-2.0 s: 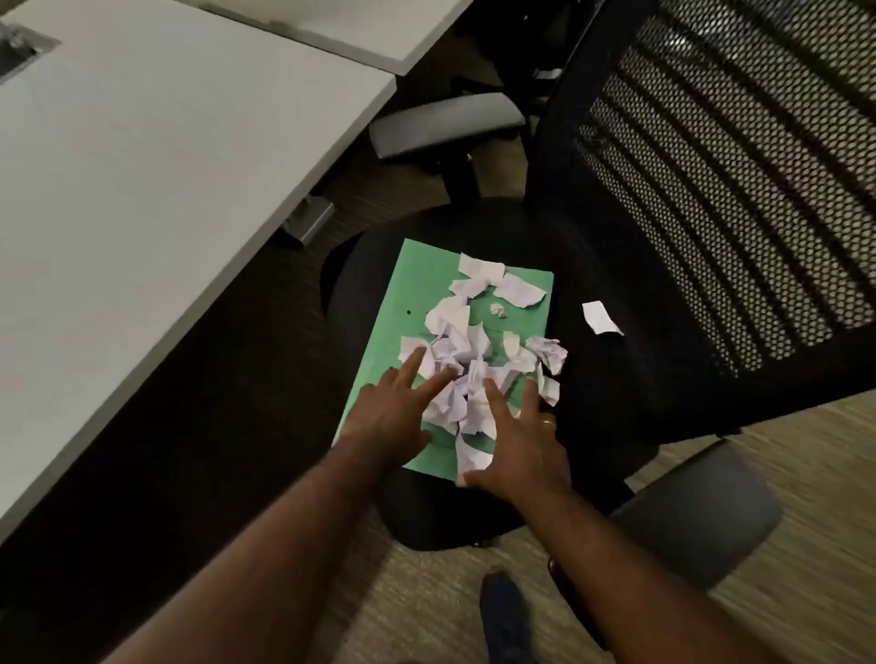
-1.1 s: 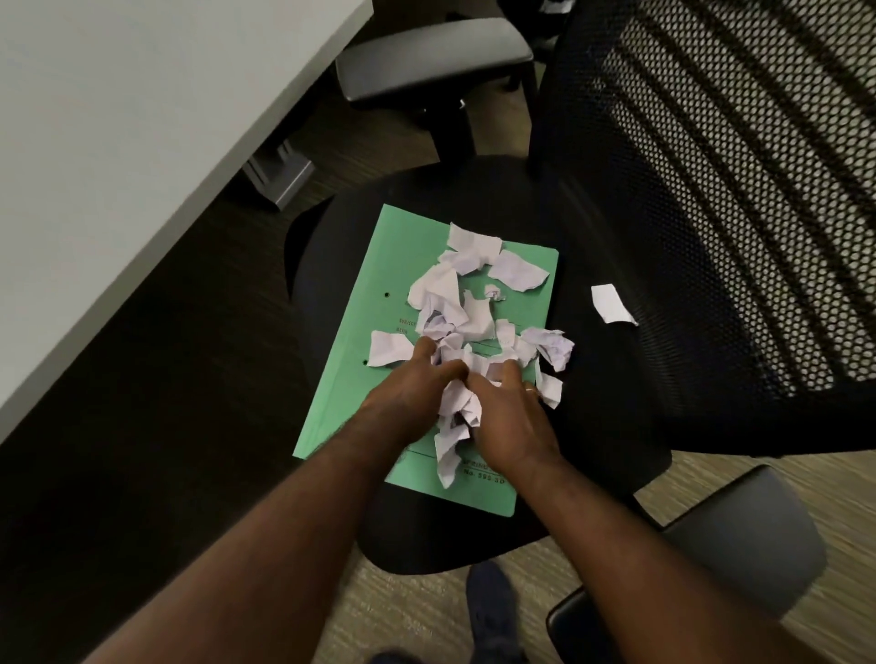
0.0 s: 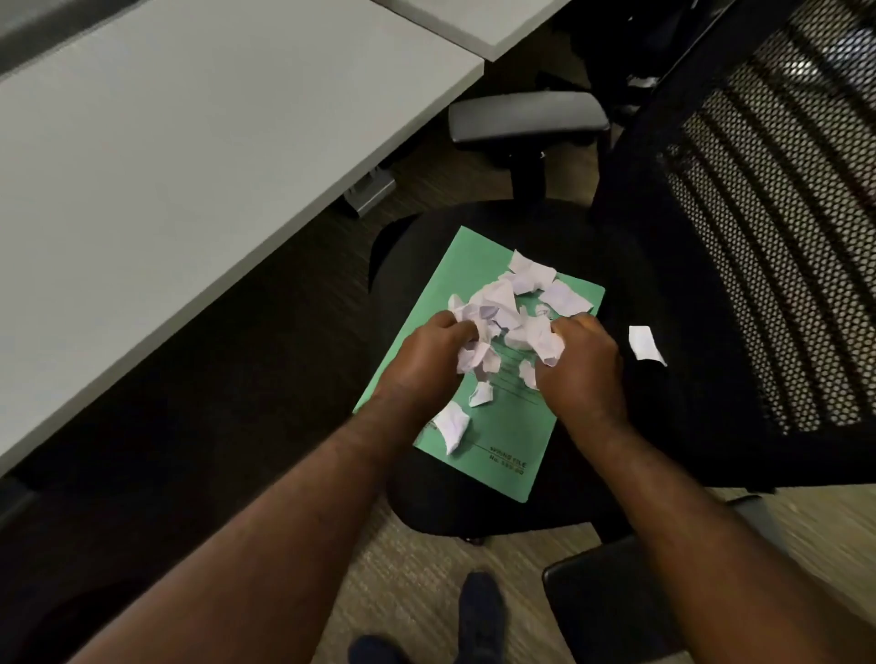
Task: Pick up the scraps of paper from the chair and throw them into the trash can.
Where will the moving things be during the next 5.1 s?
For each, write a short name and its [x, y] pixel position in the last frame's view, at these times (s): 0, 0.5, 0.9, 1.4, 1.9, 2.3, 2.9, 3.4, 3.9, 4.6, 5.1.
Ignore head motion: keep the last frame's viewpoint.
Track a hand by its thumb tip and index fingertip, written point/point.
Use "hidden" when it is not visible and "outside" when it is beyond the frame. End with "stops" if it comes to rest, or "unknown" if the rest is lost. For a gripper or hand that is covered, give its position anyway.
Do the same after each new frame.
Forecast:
bunch of white paper scraps: [471, 342] [486, 347] [392, 352] [99, 524] outside outside hidden hidden hidden hidden hidden
bunch of white paper scraps: [545, 345] [563, 343] [476, 340] [224, 443] outside outside hidden hidden hidden hidden hidden
bunch of white paper scraps: hidden hidden hidden [466, 367] [466, 367] [466, 367] [466, 367] [466, 367] [466, 367] [466, 367] [483, 351]
bunch of white paper scraps: [568, 368] [568, 368] [568, 368] [568, 368] [568, 368] [568, 368] [568, 368] [568, 368] [568, 368] [568, 368] [552, 346]
left hand: [460, 359]/[476, 342] [474, 363]/[497, 347] [397, 383]/[397, 358] [107, 551]/[105, 525] outside outside outside [199, 527]/[150, 454] [444, 441]/[419, 363] [515, 424]/[484, 345] [504, 370]/[493, 348]
right hand: [544, 360]/[550, 327] [558, 360]/[567, 325] [479, 357]/[475, 325] [232, 460]/[221, 449] outside outside outside [273, 474]/[289, 407] [517, 398]/[557, 339] [509, 374]/[561, 321] [534, 360]/[545, 345]

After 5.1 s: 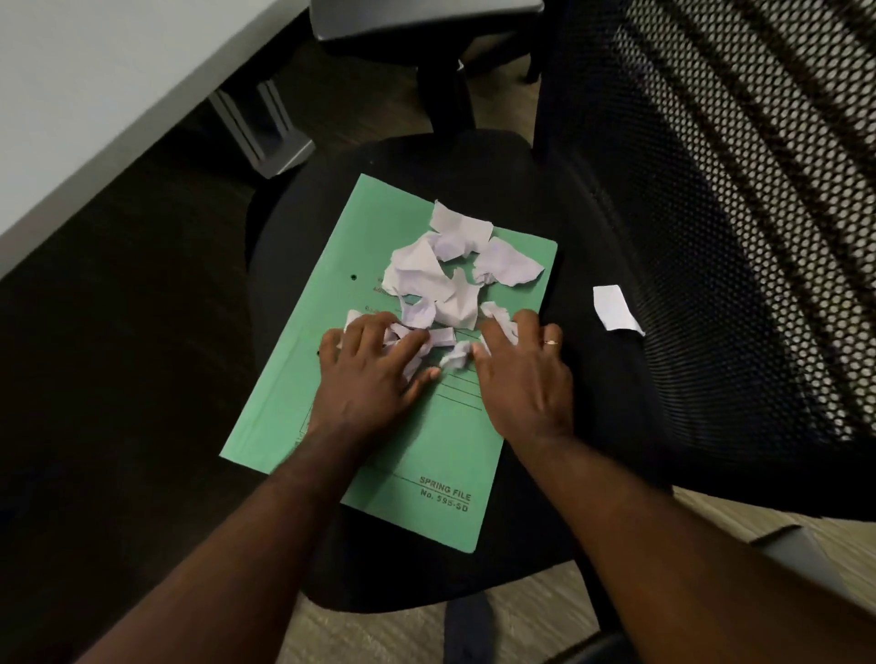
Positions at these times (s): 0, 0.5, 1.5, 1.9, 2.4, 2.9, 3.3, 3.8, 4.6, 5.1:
bunch of white paper scraps: [405, 342] [419, 341] [70, 460] outside outside outside outside hidden hidden hidden
bunch of white paper scraps: [498, 326] [511, 317] [213, 360] outside outside outside outside hidden hidden hidden
left hand: [434, 367]/[419, 338] [407, 350]/[410, 343] [44, 496]/[31, 477] outside outside outside outside outside outside [343, 406]/[299, 303]
right hand: [475, 348]/[488, 326] [497, 331]/[505, 331] [178, 406]/[207, 384] outside outside outside outside outside [157, 532]/[147, 429] [516, 369]/[558, 285]

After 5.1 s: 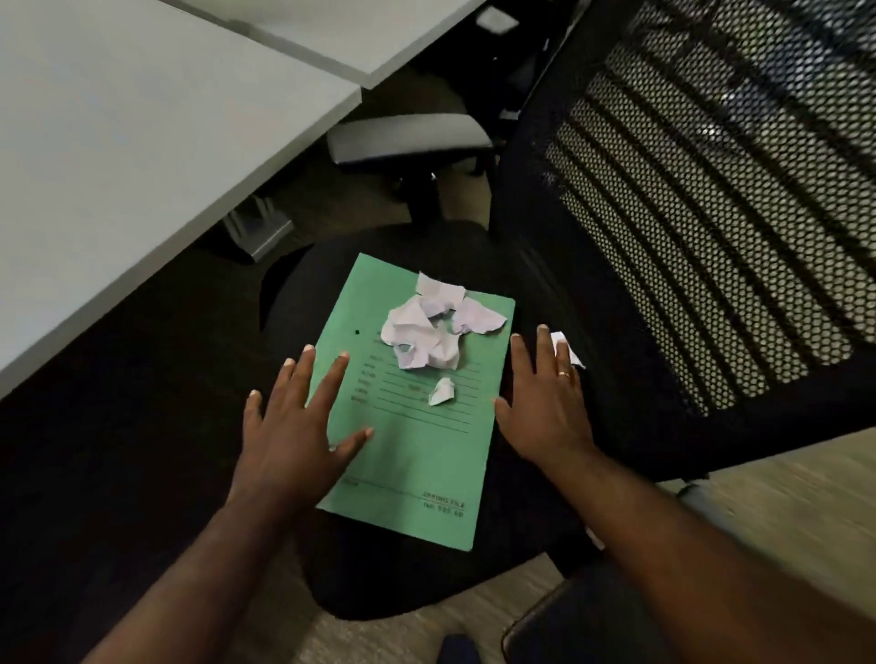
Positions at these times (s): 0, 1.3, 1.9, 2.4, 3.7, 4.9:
bunch of white paper scraps: [418, 337] [431, 346] [421, 363] [414, 363] outside outside
white paper scrap: [565, 348] hidden [506, 304] [491, 313] [153, 507] outside
left hand: [371, 425]/[339, 346] [455, 372]/[444, 337] [432, 375]/[432, 356] [428, 364]/[410, 363] outside outside
right hand: [496, 393]/[521, 329] [502, 325]/[513, 289] [454, 324]/[473, 309] [468, 335]/[471, 327] [142, 511]/[173, 492] outside

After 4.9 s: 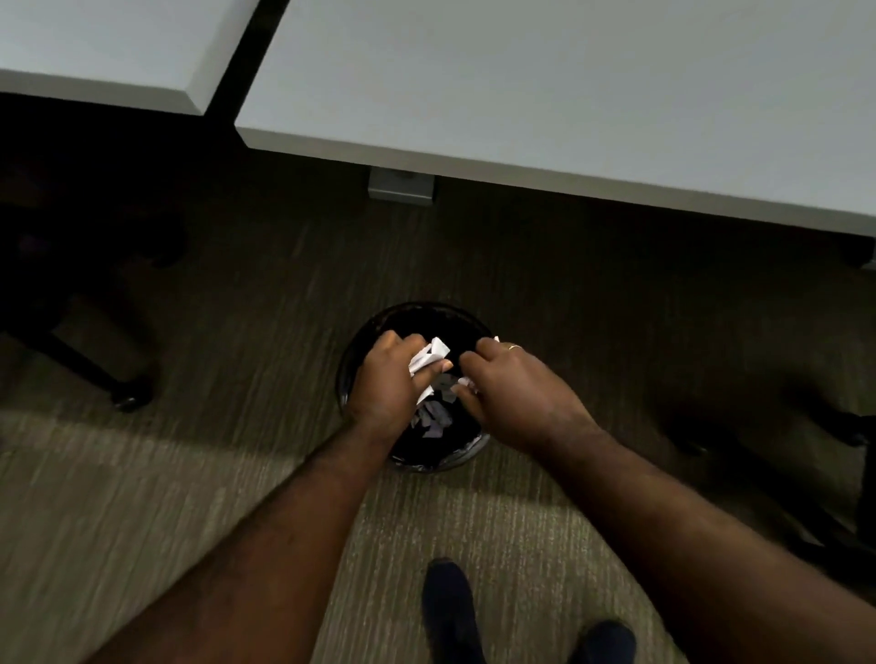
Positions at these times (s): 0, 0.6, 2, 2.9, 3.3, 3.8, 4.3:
white paper scrap: [468, 382] [444, 372] hidden hidden hidden hidden hidden
left hand: [444, 363]/[422, 370] [428, 375]/[416, 327] outside outside outside outside outside
right hand: [454, 382]/[457, 365] [448, 389]/[435, 369] outside outside outside outside outside

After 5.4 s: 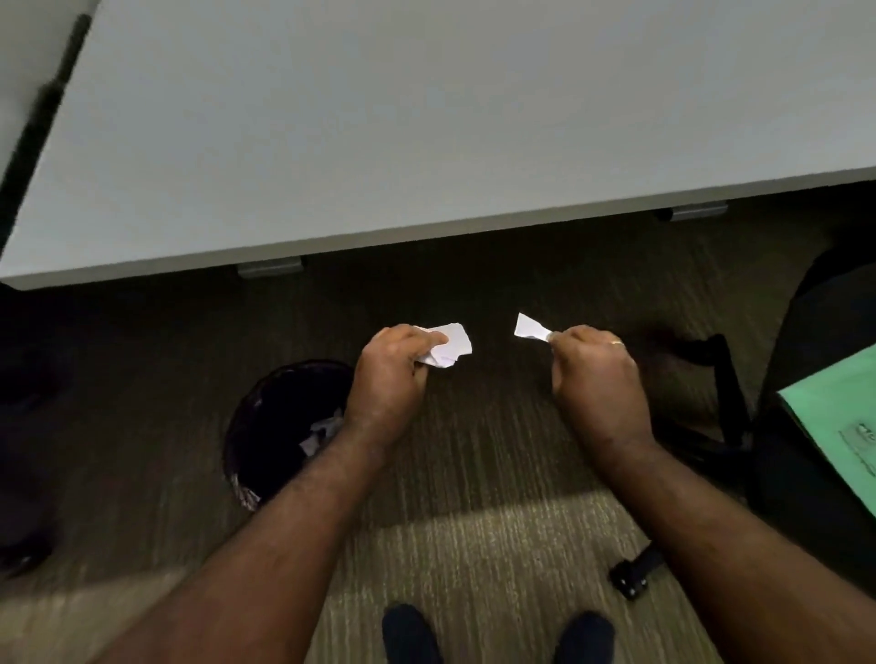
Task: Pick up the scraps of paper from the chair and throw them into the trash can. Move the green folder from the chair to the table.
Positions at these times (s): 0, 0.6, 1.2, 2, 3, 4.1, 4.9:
green folder: [846, 418] [846, 418] [846, 418] [846, 418] [846, 418] outside outside
bunch of white paper scraps: [446, 345] [297, 416] hidden hidden hidden hidden hidden
white paper scrap: [532, 329] [332, 390] hidden hidden hidden hidden hidden
left hand: [419, 362]/[440, 338] [270, 445]/[288, 417] [283, 451]/[260, 403] [547, 355]/[530, 296] outside outside outside
right hand: [560, 352]/[554, 350] [357, 409]/[352, 405] [320, 434]/[315, 392] [614, 371]/[665, 330] outside outside outside

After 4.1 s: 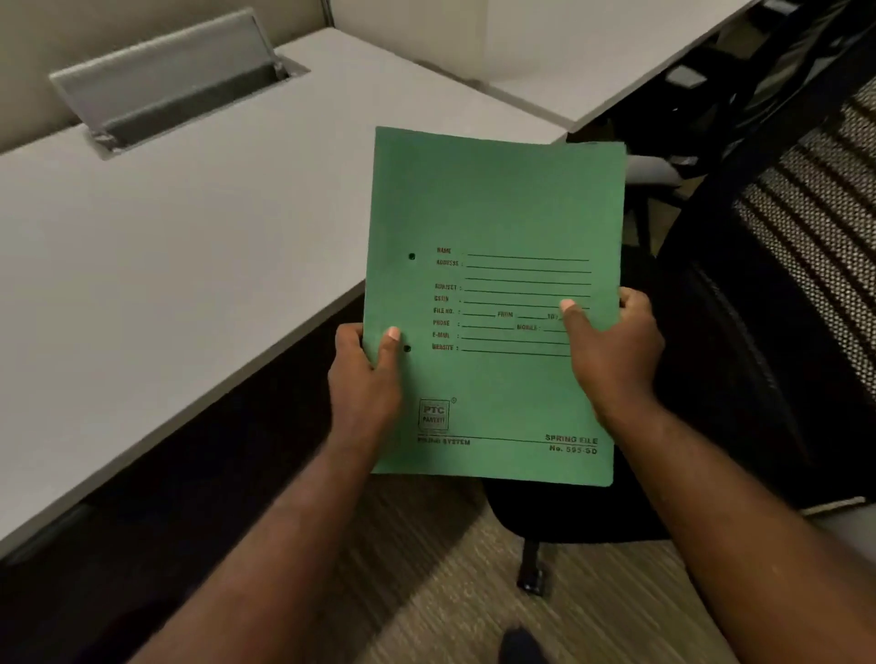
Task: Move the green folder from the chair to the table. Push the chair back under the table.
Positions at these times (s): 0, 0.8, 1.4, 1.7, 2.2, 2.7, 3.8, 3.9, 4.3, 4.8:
green folder: [493, 307] [77, 181] outside [3, 226] [15, 225] [7, 215] [6, 207] stops
left hand: [393, 327]/[384, 332] outside outside outside outside outside outside outside outside [137, 450]/[19, 351]
right hand: [567, 300]/[602, 290] [154, 137]/[197, 97] [67, 181]/[83, 161] [62, 192]/[80, 173] [57, 206]/[78, 187] [35, 214]/[59, 185] [7, 198]/outside [2, 198]/outside [22, 212]/[11, 126] [306, 364]/[311, 252]

